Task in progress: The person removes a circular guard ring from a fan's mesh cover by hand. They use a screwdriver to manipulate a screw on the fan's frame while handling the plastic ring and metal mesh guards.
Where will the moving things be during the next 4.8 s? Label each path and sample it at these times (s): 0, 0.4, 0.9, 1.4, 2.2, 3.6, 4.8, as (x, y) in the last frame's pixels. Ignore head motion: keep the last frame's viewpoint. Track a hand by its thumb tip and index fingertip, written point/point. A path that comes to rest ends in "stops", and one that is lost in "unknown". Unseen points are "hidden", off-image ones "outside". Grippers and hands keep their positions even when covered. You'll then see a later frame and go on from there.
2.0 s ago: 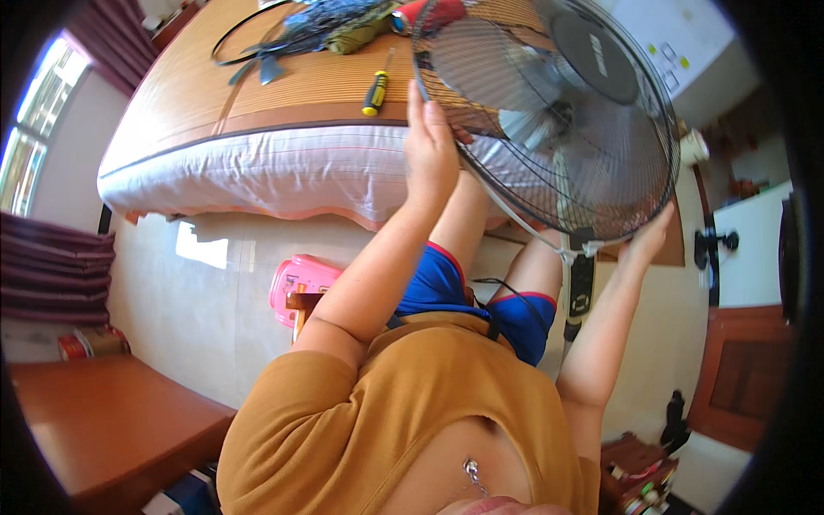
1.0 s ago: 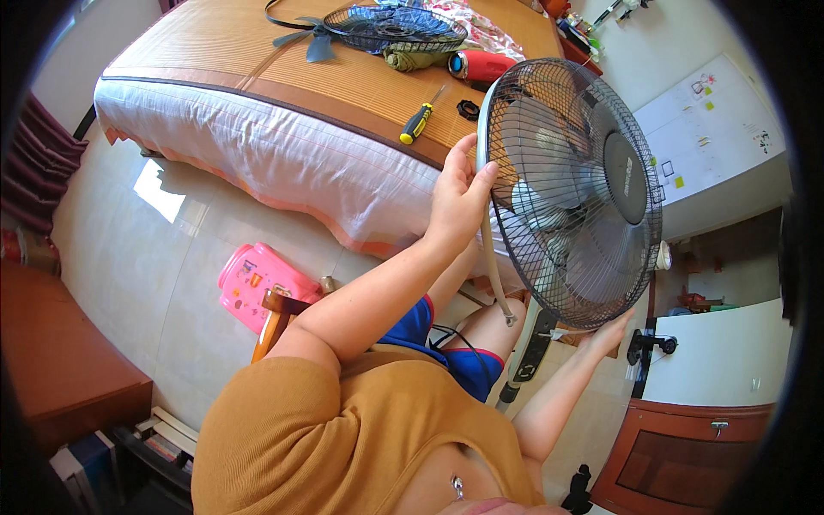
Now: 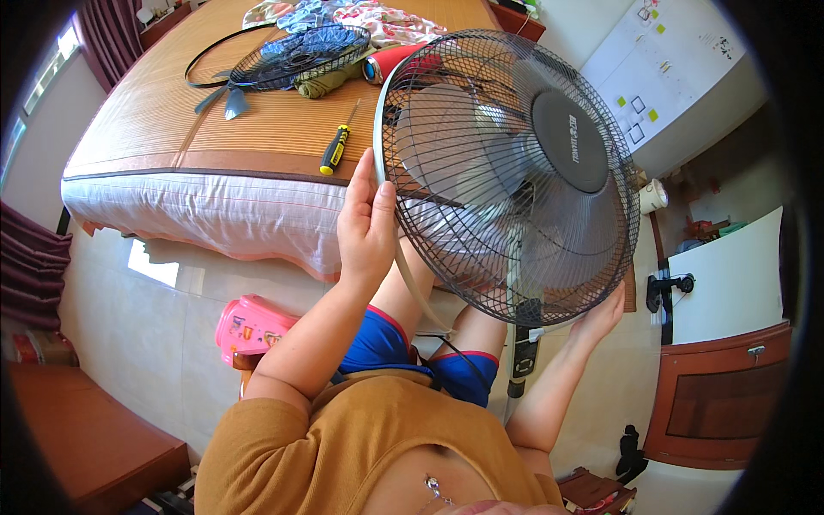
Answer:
pale plastic guard ring: (379, 135) (353, 108) (348, 81) (337, 85) (361, 81) (584, 10) (408, 88)
left hand: (387, 185)/(370, 151) (370, 153)/(346, 124) (336, 166)/(331, 135) (304, 191)/(301, 159) (302, 175)/(295, 149) (379, 19)/outside (404, 33)/(403, 41)
right hand: (621, 284)/(615, 269) (642, 275)/(641, 265) (639, 291)/(637, 279) (629, 311)/(627, 299) (627, 300)/(624, 289) (666, 170)/(676, 158) (628, 151)/(618, 144)

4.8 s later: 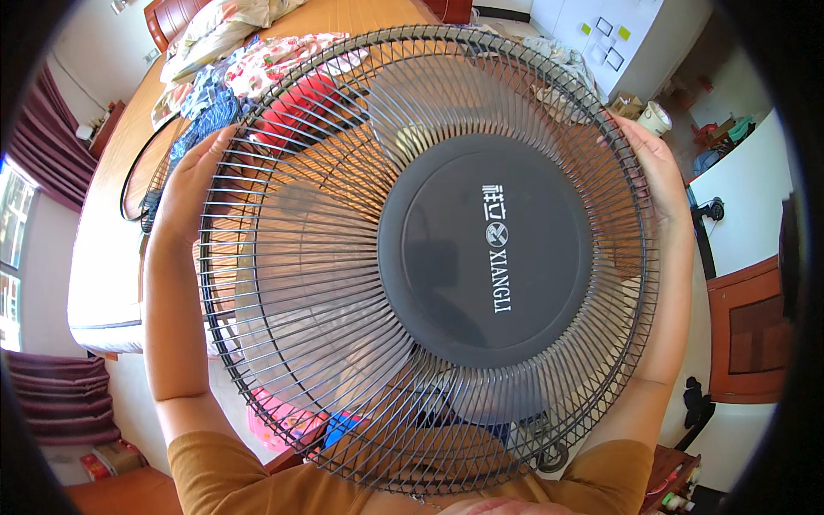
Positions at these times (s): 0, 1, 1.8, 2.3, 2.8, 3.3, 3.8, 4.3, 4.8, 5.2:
pale plastic guard ring: (245, 219) (238, 237) (234, 309) (235, 344) (640, 259) (629, 287) (632, 295) (613, 334) (589, 390) (577, 407)
pedestal fan with black mesh guard: (431, 257) (427, 263) (414, 262) (405, 264) (436, 258) (437, 258) (435, 260) (437, 261) (436, 265) (437, 268)
left hand: (219, 130)/(237, 126) (220, 141)/(235, 141) (191, 184)/(208, 173) (203, 188)/(226, 179) (185, 215)/(198, 201) (174, 232)/(189, 219) (175, 246)/(191, 232) (158, 295)/(172, 276) (184, 310)/(196, 289) (197, 313)/(212, 291)
right hand: (624, 127)/(605, 117) (631, 137)/(615, 122) (640, 161)/(625, 147) (645, 164)/(628, 159) (646, 187)/(632, 177) (648, 237)/(636, 225) (649, 242)/(635, 232) (652, 285)/(637, 272) (638, 317)/(629, 294) (632, 346)/(621, 321)

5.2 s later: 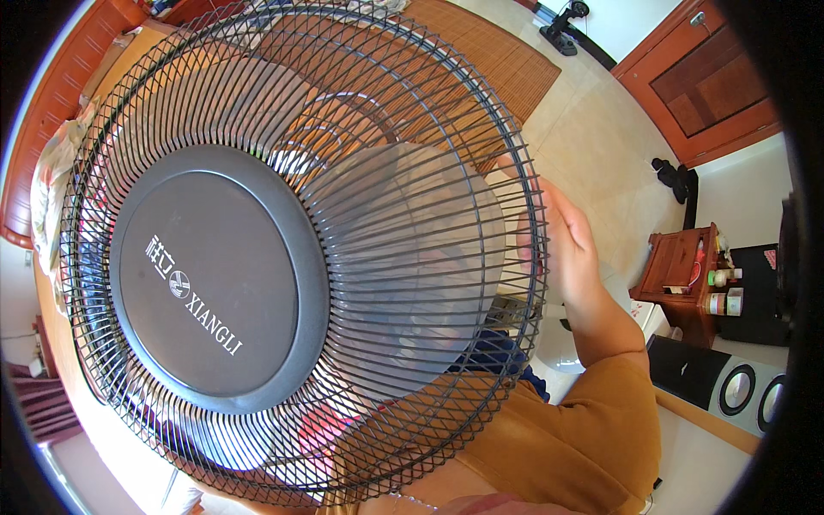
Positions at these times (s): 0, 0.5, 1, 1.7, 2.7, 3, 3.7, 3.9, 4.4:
pale plastic guard ring: (521, 296) (510, 309) (451, 413) (435, 431) (424, 418) (405, 408) (408, 413) (413, 418) (420, 427)
pedestal fan with black mesh guard: (305, 254) (304, 259) (304, 313) (304, 369) (312, 382) (306, 369) (276, 369) (275, 375) (287, 384)
left hand: (177, 436)/(177, 411) (184, 441)/(184, 415) (185, 450)/(190, 420) (169, 425)/(154, 390) (156, 406)/(137, 386) (155, 400)/(135, 378) (164, 411)/(141, 399) (174, 416)/(142, 398) (180, 420)/(140, 400)
right hand: (541, 192)/(512, 171) (569, 275)/(519, 211) (562, 285)/(525, 198) (571, 244)/(490, 224) (487, 412)/(526, 249) (467, 384)/(521, 235) (465, 361)/(524, 232) (467, 370)/(522, 240) (459, 385)/(521, 253)

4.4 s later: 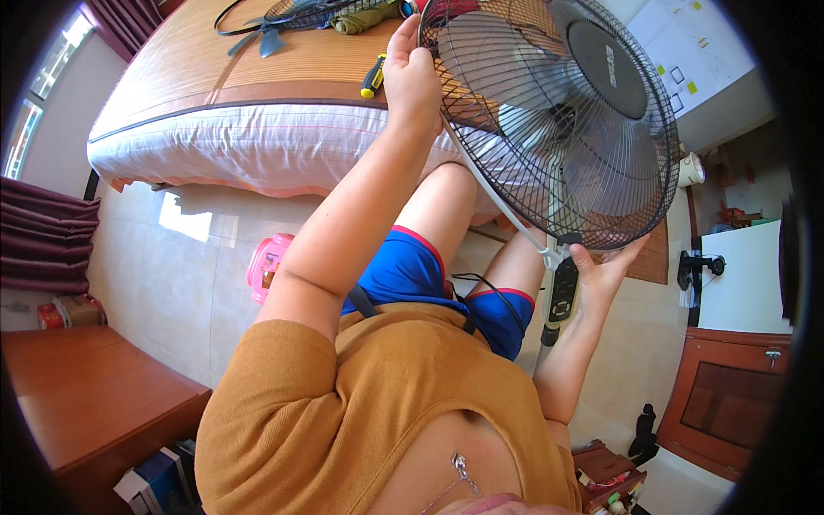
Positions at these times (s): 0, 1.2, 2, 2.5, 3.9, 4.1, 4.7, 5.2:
pale plastic guard ring: (530, 239) (538, 244) (548, 245) (551, 244) (558, 247) stops
pedestal fan with black mesh guard: (551, 118) (556, 133) (561, 135) (562, 136) (573, 150) stops
left hand: (425, 50)/(419, 17) (403, 44)/(405, 38) (554, 233)/(557, 188) (535, 229)/(547, 228) (517, 228)/(534, 229) stops
right hand: (572, 243)/(646, 219) (563, 242)/(639, 230) (562, 236)/(636, 228) (560, 236)/(635, 231) (567, 241)/(614, 239) (570, 242)/(609, 240) (560, 248)/(582, 246) (558, 264)/(588, 252)

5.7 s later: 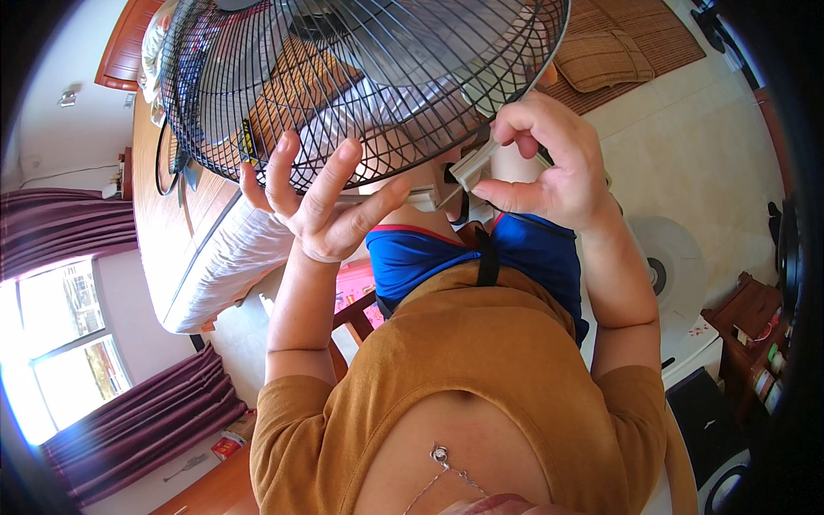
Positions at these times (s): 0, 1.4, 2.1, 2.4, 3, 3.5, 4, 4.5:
pale plastic guard ring: (470, 167) (463, 154) (460, 154) (459, 152) (488, 125) (492, 118) (469, 126) (289, 144)
pedestal fan with black mesh guard: (360, 58) (357, 53) (353, 52) (350, 48) (368, 30) outside (305, 38) (289, 36)
left hand: (404, 186)/(410, 179) (421, 194)/(390, 182) (419, 166)/(423, 159) (419, 162)/(433, 149) (438, 175)/(450, 156) (431, 174)/(444, 158) (427, 188)/(445, 152) (452, 176)/(454, 135)
right hand: (485, 184)/(507, 138) (478, 177)/(500, 137) (459, 176)/(494, 136) (461, 171)/(489, 136) (462, 181)/(484, 142) (521, 72)/(531, 42) (524, 106)/(518, 89) (260, 179)/(242, 162)

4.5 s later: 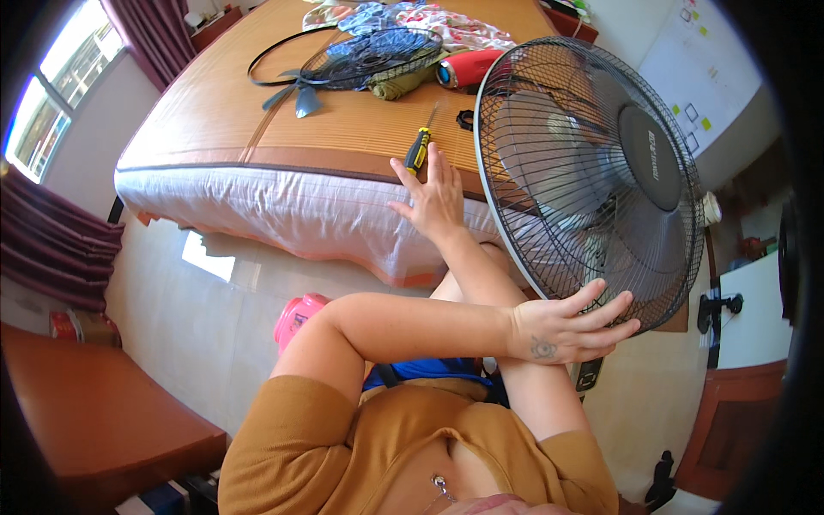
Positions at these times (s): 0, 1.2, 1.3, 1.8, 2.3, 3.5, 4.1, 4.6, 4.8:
pale plastic guard ring: (496, 219) (596, 312) (596, 312) (592, 314) (591, 314) (592, 315) (593, 317) (601, 327) (598, 328)
pedestal fan with black mesh guard: (590, 183) (620, 239) (620, 240) (616, 242) (615, 242) (615, 240) (613, 243) (621, 248) (614, 246)
yellow and black screwdriver: (420, 144) (606, 369) (606, 364) (606, 359) (619, 349) (620, 343) (619, 348) (615, 346) (620, 352)
left hand: (591, 346)/(612, 331) (562, 330)/(584, 328) (562, 332)/(587, 330) (558, 339)/(585, 334) (558, 338)/(583, 333) (560, 334)/(581, 328) (562, 333)/(580, 329) (570, 328)/(588, 329) (564, 327)/(578, 327)
right hand: (397, 190)/(405, 163) (636, 383)/(626, 368) (635, 377)/(626, 363) (635, 371)/(627, 358) (664, 362)/(649, 338) (657, 360)/(652, 326) (650, 363)/(651, 333) (646, 358)/(650, 335) (656, 368)/(658, 339)

